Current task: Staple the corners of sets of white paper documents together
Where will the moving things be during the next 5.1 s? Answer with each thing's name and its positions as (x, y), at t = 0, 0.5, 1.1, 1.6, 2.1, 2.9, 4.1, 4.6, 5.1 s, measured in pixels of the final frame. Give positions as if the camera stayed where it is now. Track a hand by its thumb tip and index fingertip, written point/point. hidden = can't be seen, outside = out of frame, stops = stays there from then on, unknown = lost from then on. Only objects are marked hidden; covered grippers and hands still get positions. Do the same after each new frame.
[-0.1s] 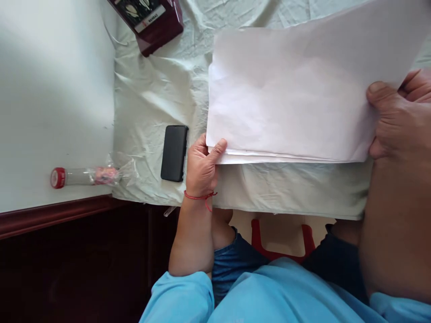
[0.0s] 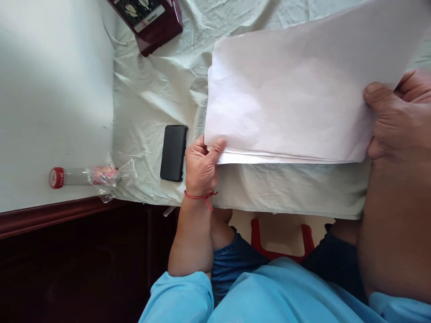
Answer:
stack of white paper documents: (298, 94) (291, 101) (292, 98) (296, 91) (294, 89) (289, 95) (281, 91) (278, 103) (275, 103)
left hand: (229, 137)/(223, 134) (213, 131)/(208, 143) (210, 129)/(202, 151) (231, 140)/(226, 142) (210, 130)/(203, 136) (209, 136)/(201, 153) (207, 137)/(200, 135) (177, 131)/(190, 138) (199, 134)/(195, 149)
right hand: (362, 87)/(363, 87) (349, 98)/(352, 85) (353, 96)/(353, 83) (362, 94)/(364, 82) (358, 92)/(362, 83) (353, 93)/(356, 83) (339, 92)/(349, 79) (333, 99)/(341, 83) (328, 97)/(337, 90)

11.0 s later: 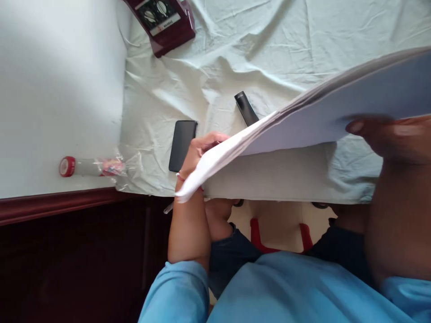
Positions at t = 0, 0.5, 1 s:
stack of white paper documents: (296, 124) (305, 150) (303, 99)

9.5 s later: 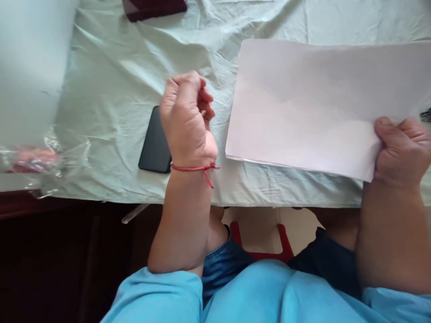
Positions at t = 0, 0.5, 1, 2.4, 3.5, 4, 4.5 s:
stack of white paper documents: (317, 106) (318, 121) (309, 121) (306, 120) (303, 115) (303, 112) (302, 111)
left hand: (191, 71)/(193, 84) (248, 116)/(236, 102) (253, 138)/(239, 143) (251, 139)/(229, 154) (246, 148)/(228, 162) (246, 152)/(235, 161) (244, 162)/(237, 164)
right hand: (374, 121)/(374, 128) (383, 124)/(387, 121) (366, 133)/(376, 127) (364, 133)/(365, 129) (363, 132)/(363, 129) (363, 132)/(365, 129) (367, 131)/(366, 124)

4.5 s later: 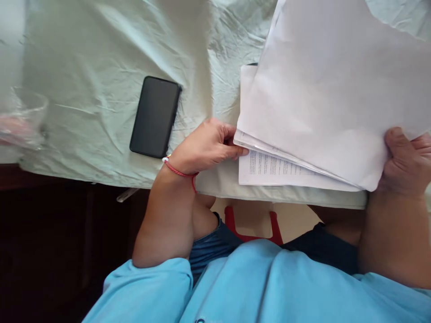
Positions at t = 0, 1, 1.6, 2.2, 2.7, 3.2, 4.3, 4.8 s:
stack of white paper documents: (323, 100) (323, 101) (321, 102) (321, 103) (321, 105) (320, 107) stops
left hand: (250, 154)/(241, 156) (252, 142)/(238, 151) (248, 108)/(229, 123) (250, 101)/(234, 124) (249, 104)/(242, 128) (254, 107)/(237, 126) (258, 126)/(236, 140) unknown
right hand: (390, 133)/(388, 123) (387, 134)/(387, 128) (382, 139)/(383, 128) (383, 137)/(382, 130) (382, 135)/(382, 124) (381, 134)/(380, 124) stops

